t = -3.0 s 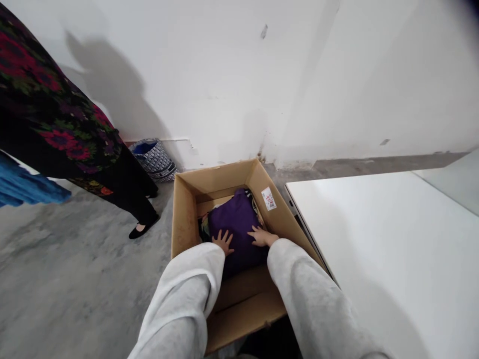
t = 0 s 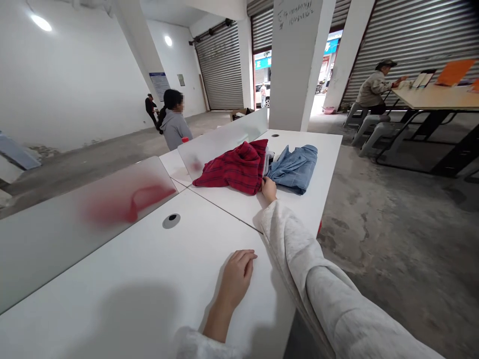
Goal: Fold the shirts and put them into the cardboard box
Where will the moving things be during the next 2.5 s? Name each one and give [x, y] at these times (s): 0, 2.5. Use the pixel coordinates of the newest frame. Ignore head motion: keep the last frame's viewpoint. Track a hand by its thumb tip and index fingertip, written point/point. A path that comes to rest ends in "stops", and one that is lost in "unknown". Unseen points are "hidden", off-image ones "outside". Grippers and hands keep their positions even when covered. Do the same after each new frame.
red plaid shirt: [237, 167] [240, 190]
right hand: [264, 179]/[262, 177] [248, 181]/[247, 183]

